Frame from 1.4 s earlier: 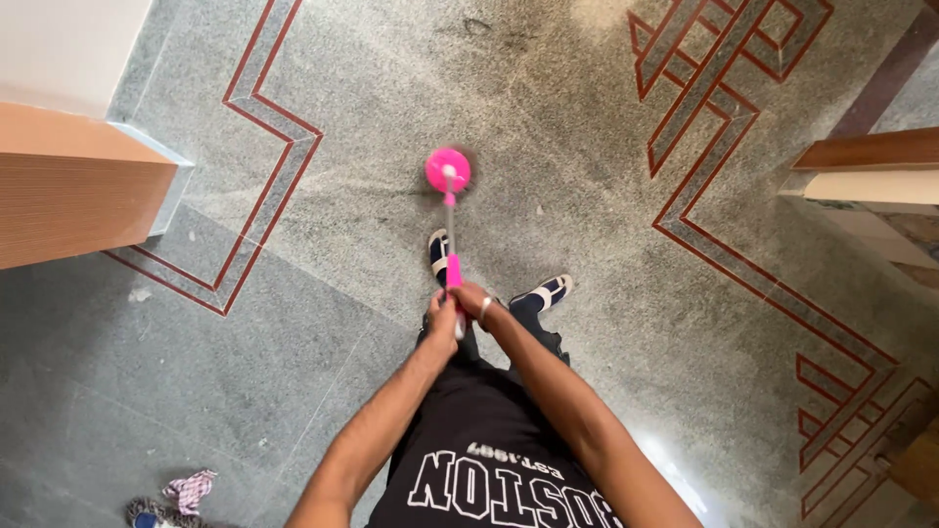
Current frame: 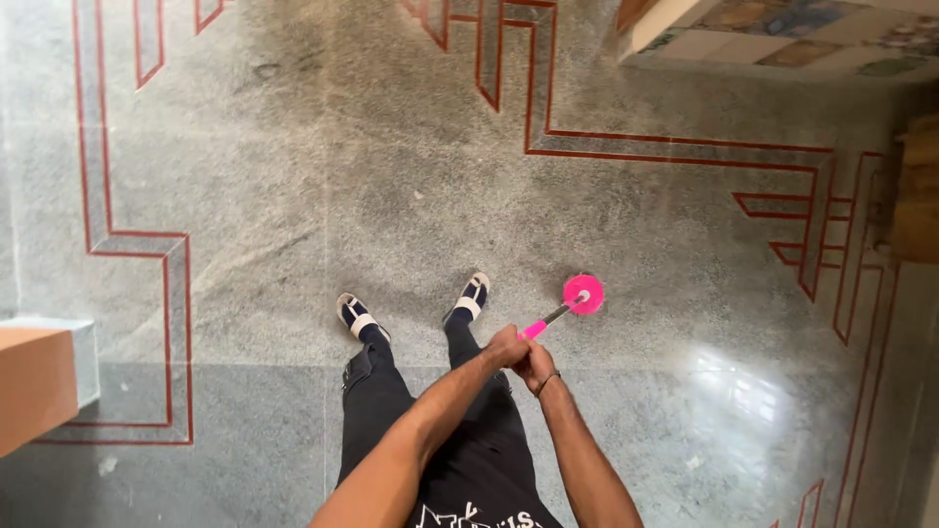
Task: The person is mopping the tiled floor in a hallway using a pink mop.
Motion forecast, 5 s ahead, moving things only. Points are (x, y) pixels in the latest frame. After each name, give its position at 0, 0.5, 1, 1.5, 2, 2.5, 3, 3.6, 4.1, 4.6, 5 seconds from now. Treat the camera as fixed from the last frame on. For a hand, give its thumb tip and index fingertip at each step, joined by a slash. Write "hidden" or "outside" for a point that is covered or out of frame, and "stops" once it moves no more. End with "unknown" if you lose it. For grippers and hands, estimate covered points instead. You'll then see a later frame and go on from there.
pink spin mop: (555, 314) (412, 286) (257, 306) (373, 314) (519, 347) (486, 348) (327, 347) (302, 364) (490, 407) (520, 412) (397, 406)
left hand: (528, 340)/(514, 338) (395, 374)/(399, 360) (291, 361)/(286, 352) (433, 379)/(429, 393) (521, 413)/(516, 407) (475, 397)/(476, 387) (334, 408)/(333, 393) (359, 389)/(357, 378) (491, 458)/(489, 455) (506, 442)/(496, 442) (384, 475)/(375, 462)
right hand: (523, 332)/(510, 339) (391, 356)/(395, 367) (289, 358)/(302, 356) (409, 373)/(401, 401) (507, 391)/(496, 397) (467, 389)/(462, 399) (330, 396)/(334, 404) (358, 409)/(360, 399) (486, 444)/(476, 446) (498, 443)/(492, 446) (382, 447)/(384, 458)

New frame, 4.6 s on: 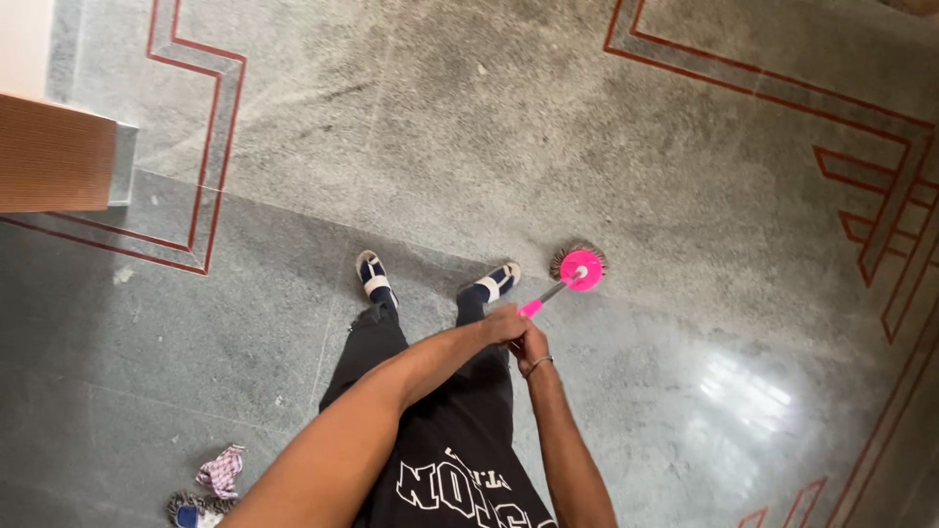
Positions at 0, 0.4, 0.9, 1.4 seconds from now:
pink spin mop: (552, 292) (426, 262) (308, 248) (389, 287)
left hand: (530, 318)/(518, 320) (401, 319)/(393, 310) (348, 286)/(352, 287) (429, 354)/(403, 341)
right hand: (522, 315)/(515, 318) (401, 302)/(400, 316) (336, 292)/(341, 298) (430, 336)/(422, 347)

